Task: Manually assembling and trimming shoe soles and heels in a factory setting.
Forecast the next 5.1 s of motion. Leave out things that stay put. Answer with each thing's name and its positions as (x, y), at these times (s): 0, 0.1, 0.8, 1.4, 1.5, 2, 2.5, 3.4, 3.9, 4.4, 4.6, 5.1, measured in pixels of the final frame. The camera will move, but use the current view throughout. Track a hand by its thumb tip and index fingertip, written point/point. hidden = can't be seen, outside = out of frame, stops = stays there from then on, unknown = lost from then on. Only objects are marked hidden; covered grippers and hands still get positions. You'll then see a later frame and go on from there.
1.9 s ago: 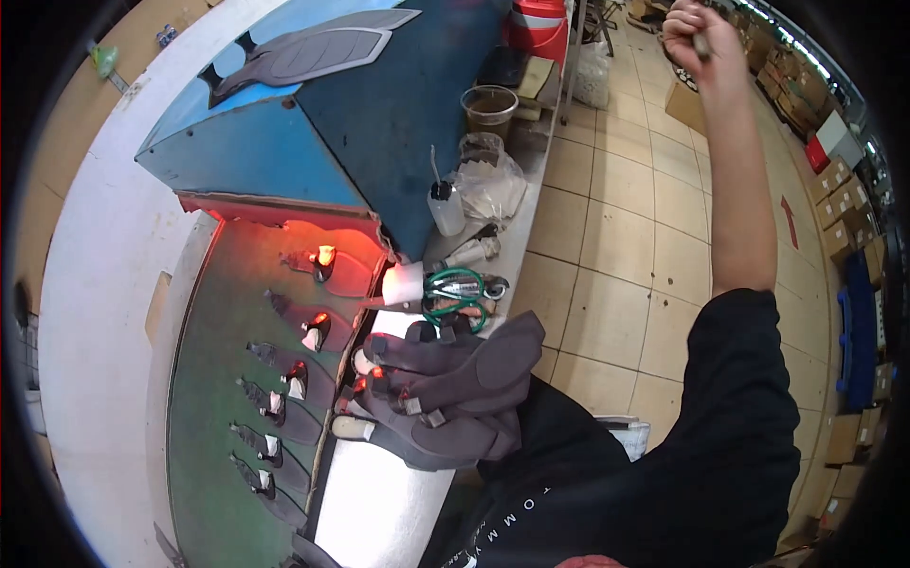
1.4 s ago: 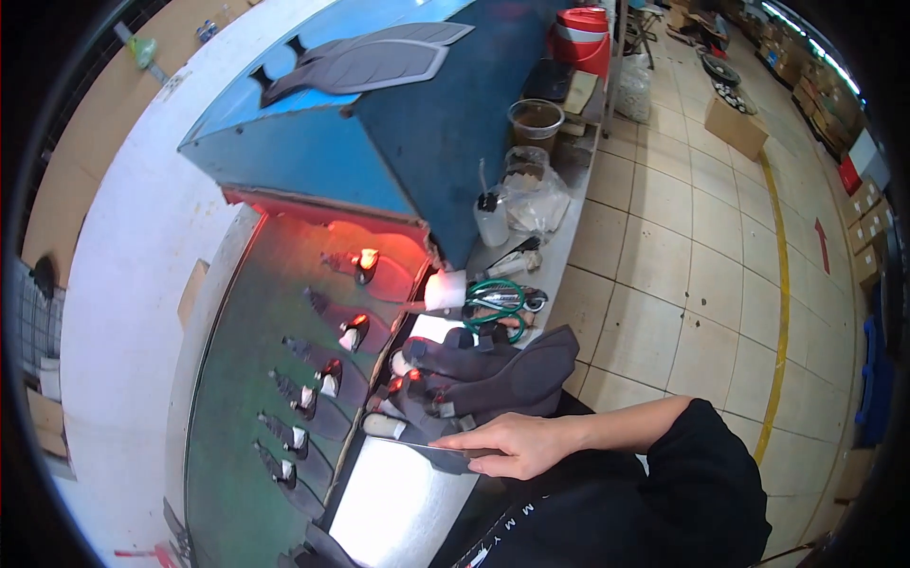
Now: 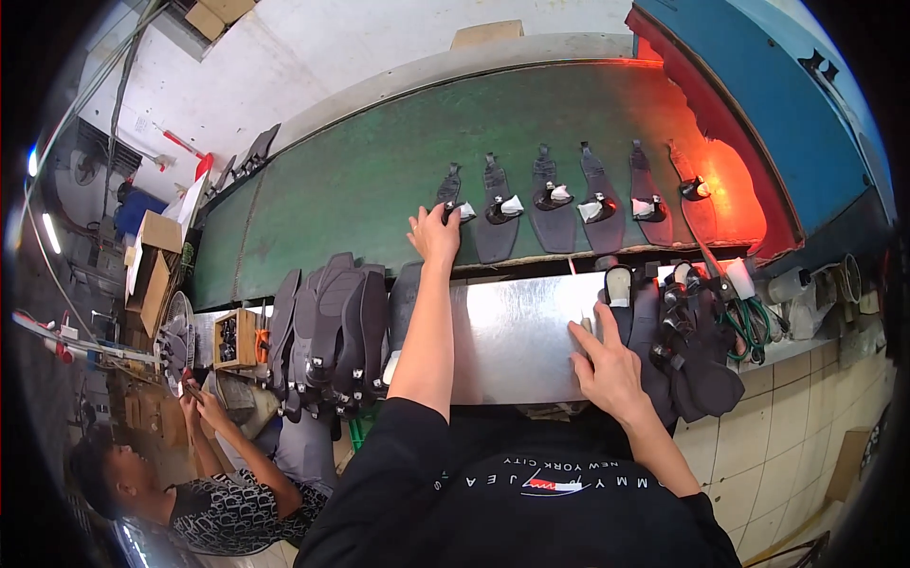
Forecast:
dark gray shoe sole: (448, 206) (451, 207) (536, 269) (605, 334) (590, 337) (573, 366) (596, 351) (812, 344) (605, 347) (553, 367) (553, 369) (560, 372)
glossy black shoe heel: (455, 213) (454, 209) (516, 233) (527, 338) (525, 342) (520, 357) (532, 340) (544, 353) (522, 335) (505, 356) (509, 358) (516, 357)
left hand: (459, 214)/(438, 201) (456, 212)/(441, 203) (514, 248)/(512, 231) (521, 339)/(526, 315) (519, 341)/(523, 315) (518, 361)/(519, 332) (510, 336)/(520, 320) (500, 330)/(502, 328) (490, 328)/(507, 316) (502, 362)/(504, 330) (506, 364)/(509, 334) (513, 367)/(519, 337)
right hand: (581, 359)/(577, 329) (583, 357)/(579, 329) (614, 333)/(619, 309) (591, 341)/(620, 318) (578, 359)/(600, 341) (577, 386)/(572, 346) (589, 372)/(597, 325) (795, 362)/(824, 315) (607, 369)/(606, 334) (557, 382)/(550, 350) (562, 385)/(555, 354) (565, 387)/(558, 355)

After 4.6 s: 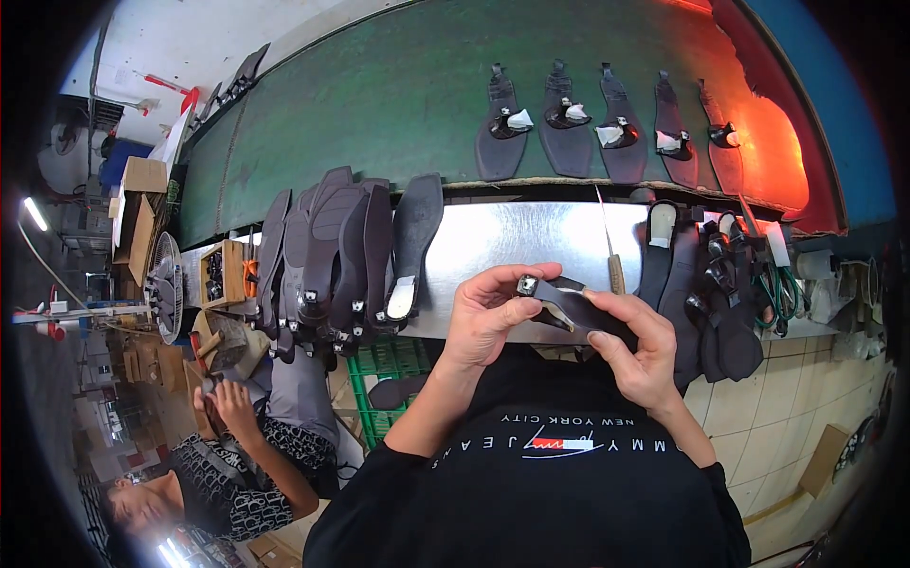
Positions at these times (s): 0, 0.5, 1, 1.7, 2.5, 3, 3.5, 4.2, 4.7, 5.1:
dark gray shoe sole: (589, 315) (596, 319) (566, 317) (576, 312) (568, 317) (577, 331) (600, 329) (604, 315) (604, 330) (600, 321)
glossy black shoe heel: (545, 301) (551, 301) (536, 298) (549, 293) (543, 305) (558, 323) (578, 319) (589, 304) (581, 306) (574, 303)
left hand: (534, 305)/(538, 270) (540, 309)/(549, 274) (518, 313)/(529, 270) (533, 290)/(542, 267) (525, 299)/(537, 269) (532, 330)/(553, 302) (550, 328)/(579, 300) (567, 307)/(594, 276) (567, 313)/(587, 282) (563, 309)/(583, 283)
right hand: (597, 334)/(594, 298) (600, 337)/(598, 299) (593, 344)/(595, 303) (594, 338)/(596, 301) (582, 342)/(582, 302) (598, 350)/(602, 319) (607, 346)/(612, 311) (616, 325)/(611, 314) (598, 347)/(601, 328) (596, 341)/(600, 329)

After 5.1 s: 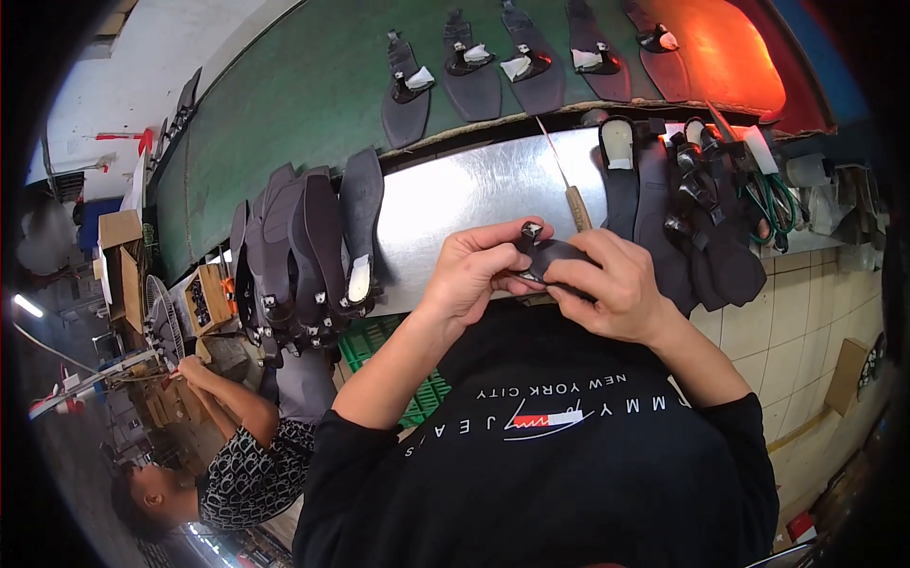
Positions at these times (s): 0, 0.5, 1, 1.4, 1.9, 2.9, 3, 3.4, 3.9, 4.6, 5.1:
wooden-handled awl: (570, 186) (570, 186) (570, 186) (570, 186) (570, 186) (498, 274) (503, 269) (517, 234) (504, 259) (495, 263) (502, 254)
dark gray shoe sole: (563, 261) (553, 268) (535, 267) (536, 268) (529, 277) (491, 167) (500, 161) (512, 161) (534, 172) (546, 203) (377, 154)
glossy black shoe heel: (530, 247) (516, 262) (509, 271) (511, 276) (496, 282) (453, 260) (462, 263) (474, 261) (468, 243) (446, 247) (464, 245)
left hand: (520, 255)/(539, 224) (499, 239)/(525, 218) (507, 250)/(531, 240) (504, 252)/(527, 248) (507, 260)/(512, 259) (440, 225)/(461, 222) (447, 226)/(468, 223) (460, 224)/(473, 224) (411, 208)/(469, 220) (365, 228)/(447, 221) (425, 200)/(444, 223)
right hand: (563, 284)/(563, 271) (557, 277)/(556, 251) (548, 276)/(561, 270) (548, 270)/(564, 267) (534, 271)/(547, 265) (516, 279)/(489, 238) (515, 276)/(496, 234) (528, 250)/(511, 227) (509, 266)/(504, 224) (511, 271)/(506, 264) (511, 264)/(513, 261)

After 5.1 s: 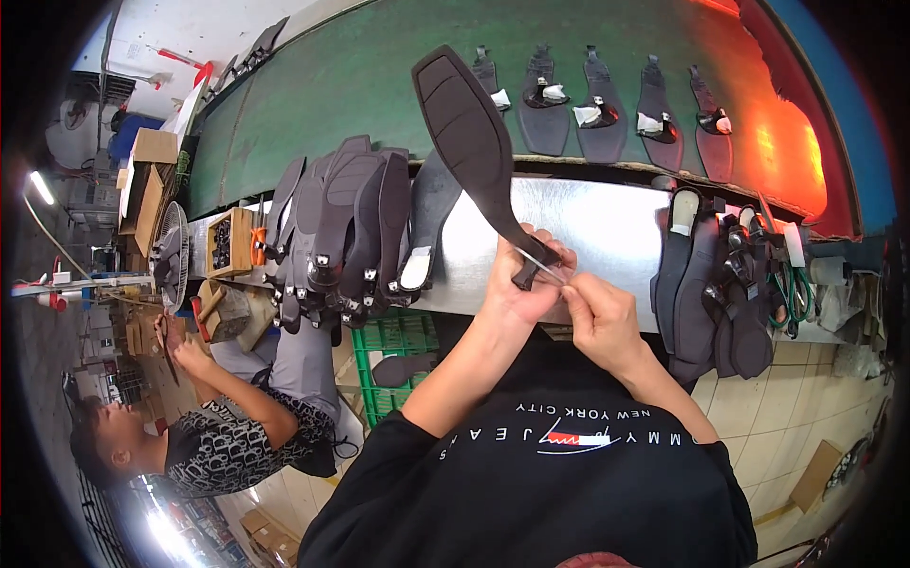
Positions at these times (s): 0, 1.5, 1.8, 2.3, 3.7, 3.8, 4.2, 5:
wooden-handled awl: (563, 283) (662, 282) (657, 267) (866, 385) hidden hidden hidden (618, 214)
dark gray shoe sole: (476, 156) (567, 142) (540, 148) hidden (282, 207) (278, 211) (287, 198) (287, 198)
glossy black shoe heel: (532, 266) (611, 239) (625, 224) hidden (283, 259) (278, 265) (266, 254) (266, 254)
glossy black shoe heel: (499, 101) (499, 101) (499, 101) (499, 101) (499, 101) (499, 101) (499, 101) (478, 96)
left hand: (507, 213)/(520, 240) (604, 197)/(613, 163) (625, 244)/(600, 165) (432, 159)/(401, 137) (281, 261)/(289, 265) (278, 258)/(288, 263) (240, 272)/(234, 265) (478, 105)/(470, 88)
right hand: (569, 294)/(571, 292) (634, 296)/(681, 224) (646, 282)/(662, 218) (875, 388)/(878, 352) unknown

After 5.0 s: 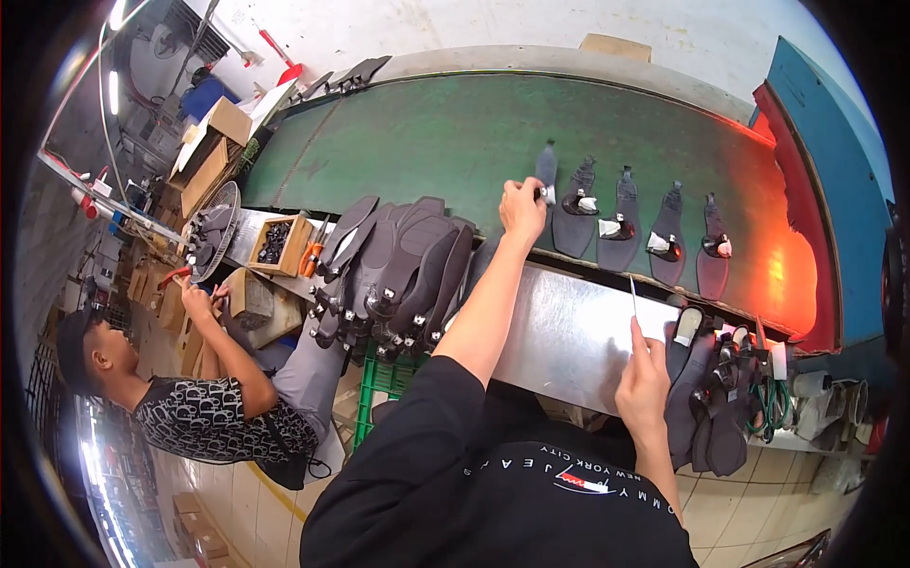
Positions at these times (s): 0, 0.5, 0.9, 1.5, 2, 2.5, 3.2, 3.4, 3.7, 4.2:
wooden-handled awl: (636, 319) (644, 335) stops
dark gray shoe sole: (545, 176) (593, 223) (640, 367) (668, 368) (662, 376) (632, 391) (627, 394) stops
glossy black shoe heel: (542, 193) (561, 199) (617, 347) (612, 366) (607, 362) (603, 370) (602, 373) (602, 373) (601, 373) (604, 384)
left hand: (539, 201)/(537, 185) (554, 203)/(556, 189) (605, 355)/(610, 337) (600, 373)/(609, 349) (592, 375)/(599, 350) (588, 378)/(596, 353) (587, 389)/(598, 360) (587, 387)/(599, 360) (585, 385)/(600, 361) (582, 393)/(604, 369)
right hand: (636, 363)/(638, 326) (636, 365)/(643, 338) (660, 356)/(654, 338) (653, 396)/(673, 375) (647, 399)/(664, 359) (633, 412)/(638, 378) (628, 415)/(631, 382) stops

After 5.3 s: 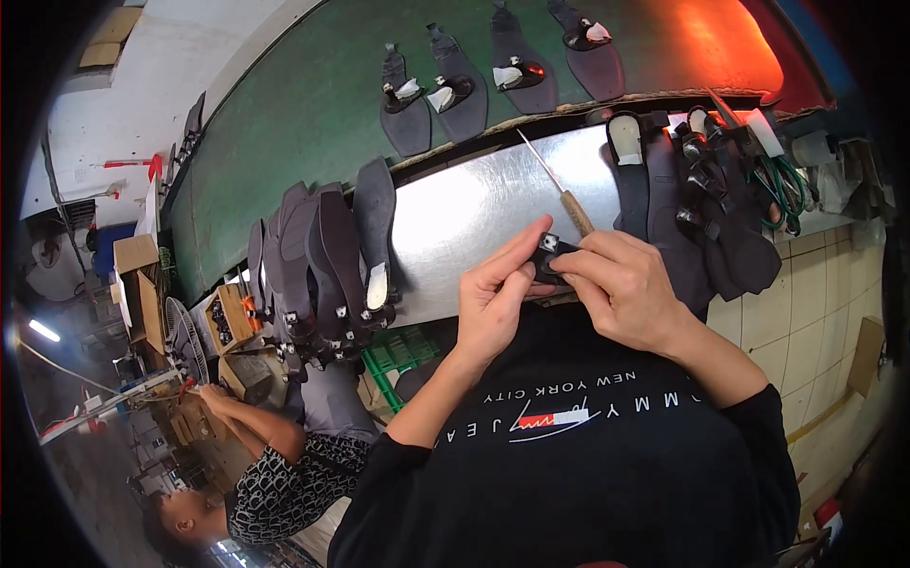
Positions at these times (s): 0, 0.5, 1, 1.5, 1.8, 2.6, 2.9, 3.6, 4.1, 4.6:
wooden-handled awl: (563, 193) (563, 193) (563, 193) (563, 193) (563, 193) (563, 193) (563, 193) (544, 177) (565, 192) (542, 260)
dark gray shoe sole: (567, 261) (576, 267) (572, 257) (565, 274) (565, 275) (518, 284) (477, 153) (411, 139) (389, 126) (495, 109)
glossy black shoe heel: (547, 256) (543, 247) (539, 242) (530, 286) (537, 284) (492, 291) (407, 261) (399, 255) (407, 237) (473, 226)
left hand: (527, 268)/(544, 227) (534, 261)/(545, 222) (534, 257)/(546, 222) (523, 266)/(547, 241) (541, 264)/(555, 254) (484, 268)/(486, 260) (395, 229)/(409, 204) (386, 225)/(393, 240) (385, 205)/(401, 204) (457, 185)/(482, 183)
right hand: (579, 275)/(570, 267) (578, 292)/(568, 271) (575, 285)/(573, 272) (576, 284)/(588, 270) (575, 280)/(590, 268) (553, 275)/(561, 244) unknown

